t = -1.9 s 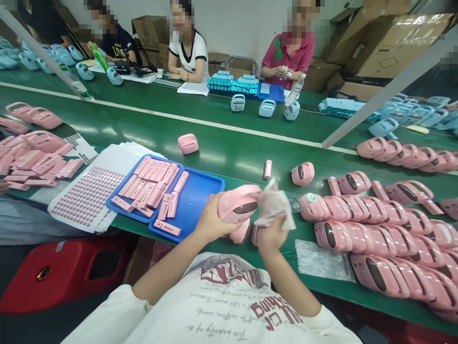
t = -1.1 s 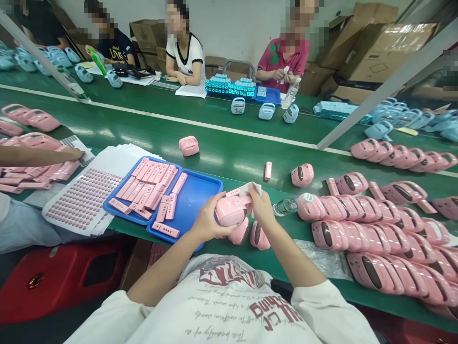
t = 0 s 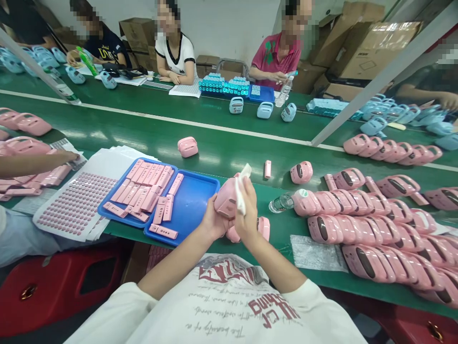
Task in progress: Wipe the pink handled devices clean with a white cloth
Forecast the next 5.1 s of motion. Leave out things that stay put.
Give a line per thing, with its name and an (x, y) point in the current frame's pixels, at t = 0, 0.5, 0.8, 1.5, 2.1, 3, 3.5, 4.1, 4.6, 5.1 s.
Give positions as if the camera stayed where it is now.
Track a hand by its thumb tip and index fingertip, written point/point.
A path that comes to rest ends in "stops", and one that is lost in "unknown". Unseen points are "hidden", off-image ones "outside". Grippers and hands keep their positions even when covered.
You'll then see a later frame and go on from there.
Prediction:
white cloth: (242, 188) (248, 187) (236, 190) (254, 156) (215, 183) (273, 199) (281, 207) (280, 213) (272, 195) (230, 213)
pink handled device: (228, 198) (229, 199) (230, 213) (247, 163) (258, 160) stops
pink stick-shaped microphone: (168, 207) (168, 207) (168, 207) (168, 205) (209, 200) (241, 205) (239, 203) (238, 200) (245, 200) (255, 192)
left hand: (220, 193)/(233, 197) (217, 195)/(229, 201) (229, 215)/(224, 201) (178, 212)/(171, 206) (202, 194)/(213, 195) (240, 209)/(238, 206) unknown
right hand: (236, 203)/(233, 183) (239, 201)/(245, 183) (230, 193)/(226, 193) (246, 150)/(249, 152) (215, 196)/(208, 182) (282, 193)/(275, 192) (290, 203)/(283, 203) (296, 207)/(287, 205) (282, 195)/(276, 191) (232, 241)/(219, 217)

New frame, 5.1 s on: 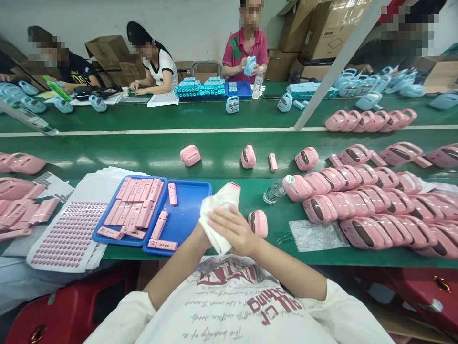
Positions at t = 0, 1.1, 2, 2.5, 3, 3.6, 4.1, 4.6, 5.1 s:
white cloth: (217, 216) (240, 196) (236, 200) (206, 228) (215, 211) (231, 195) (248, 158) (203, 153) (216, 161)
pink handled device: (190, 155) (190, 155) (190, 155) (190, 155) (190, 155) (190, 155) (190, 155) (201, 158) (208, 179)
pink stick-shaped microphone: (233, 191) (226, 223) (223, 228) (216, 194) (213, 194) (224, 195) (241, 177) (254, 162) (254, 162)
left hand: (223, 207)/(226, 210) (226, 208)/(238, 217) (222, 212)/(233, 227) (217, 212)/(220, 209) (214, 195)/(222, 193) (222, 192)/(225, 187) (208, 206)/(210, 206) (200, 211)/(202, 211) (202, 200)/(196, 191)
right hand: (223, 243)/(206, 223) (238, 196)/(233, 197) (236, 206)/(231, 198) (214, 249)/(197, 240) (212, 227)/(207, 207) (220, 194)/(219, 189) (243, 157)/(248, 155) (203, 156)/(202, 154) (204, 159)/(208, 169)

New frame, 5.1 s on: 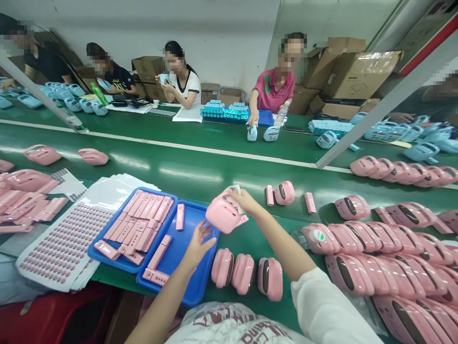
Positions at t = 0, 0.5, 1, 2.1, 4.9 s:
white cloth: (235, 193) (253, 228) (266, 229) (234, 266) (311, 224)
pink handled device: (225, 213) (242, 293) (260, 314) (243, 268) (230, 277)
left hand: (216, 238)/(208, 222) (215, 251)/(242, 256) (249, 288)/(235, 242) (226, 247)/(238, 250) (234, 278)/(216, 239)
right hand: (224, 189)/(225, 199) (256, 243)/(239, 227) (255, 232)/(250, 228) (230, 287)/(214, 273) (304, 230)/(302, 217)

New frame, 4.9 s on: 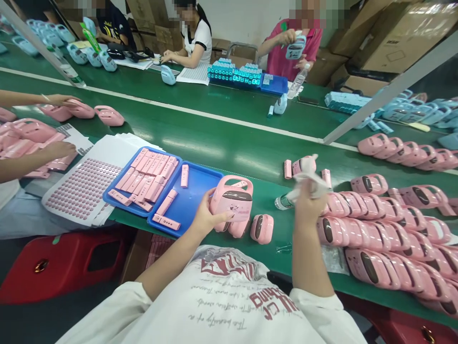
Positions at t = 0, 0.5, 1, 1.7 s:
white cloth: (308, 179) (245, 196) (256, 188) (253, 210)
pink handled device: (232, 200) (227, 200) (234, 198) (228, 210)
left hand: (232, 216)/(218, 189) (230, 214)/(221, 193) (219, 193)/(239, 201) (220, 219)/(227, 208)
right hand: (300, 183)/(300, 175) (243, 210)/(238, 190) (251, 200)/(242, 183) (257, 199)/(234, 200)

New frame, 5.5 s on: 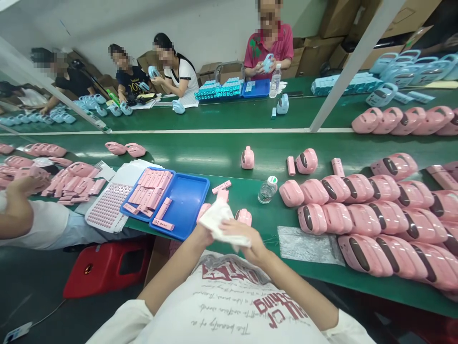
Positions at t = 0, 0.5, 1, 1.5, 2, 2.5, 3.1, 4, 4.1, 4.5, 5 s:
white cloth: (222, 223) (208, 194) (283, 191) (270, 180) (293, 186) (325, 192) (285, 179) (240, 193) (241, 201) (259, 214) (303, 218)
pink stick-shaped microphone: (223, 197) (194, 203) (184, 193) (196, 202) (200, 212) (209, 202) (220, 189) (231, 174) (234, 171) (254, 159) (254, 159)
clear plastic bottle: (268, 190) (268, 190) (268, 190) (265, 193) (274, 195) (284, 197) (277, 193) stops
left hand: (219, 199)/(230, 211) (206, 192)/(214, 197) (200, 187)/(205, 193) (203, 195)/(211, 198) (206, 202)/(212, 204) unknown
right hand: (239, 235)/(225, 229) (206, 208)/(204, 197) (289, 189)/(282, 188) (271, 180)/(275, 175) unknown

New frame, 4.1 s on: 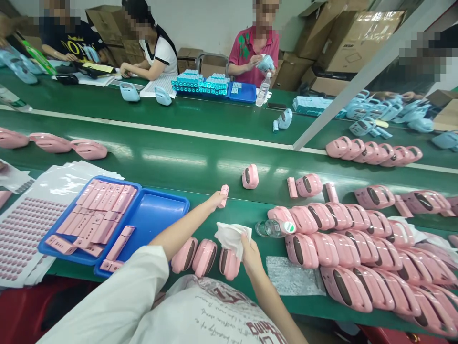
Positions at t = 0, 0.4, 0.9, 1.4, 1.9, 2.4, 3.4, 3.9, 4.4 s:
white cloth: (233, 238) (252, 252) (293, 248) (275, 283) (239, 325) (259, 308) (336, 238) (348, 252) (363, 268)
pink handled device: (301, 250) (301, 250) (304, 246) (272, 266) (226, 297) (225, 302) (215, 275) (222, 297) (216, 312)
pink stick-shaped microphone: (223, 196) (248, 184) stops
clear plastic bottle: (274, 228) (274, 228) (274, 228) (274, 228) (274, 228) (274, 228) (290, 229) (298, 240) (306, 253)
left hand: (228, 190)/(228, 191) (234, 174)/(232, 174) (209, 228)/(207, 222) (220, 260)/(219, 243) (225, 320)/(239, 275) (212, 310)/(231, 286) (197, 301)/(214, 261) outside/(209, 270) outside/(203, 305)
right hand: (241, 232)/(231, 230) (265, 245)/(256, 245) (305, 243)/(307, 238) (288, 269)/(281, 253) (251, 291)/(243, 270) (279, 294)/(260, 288) (343, 237)/(332, 223) unknown

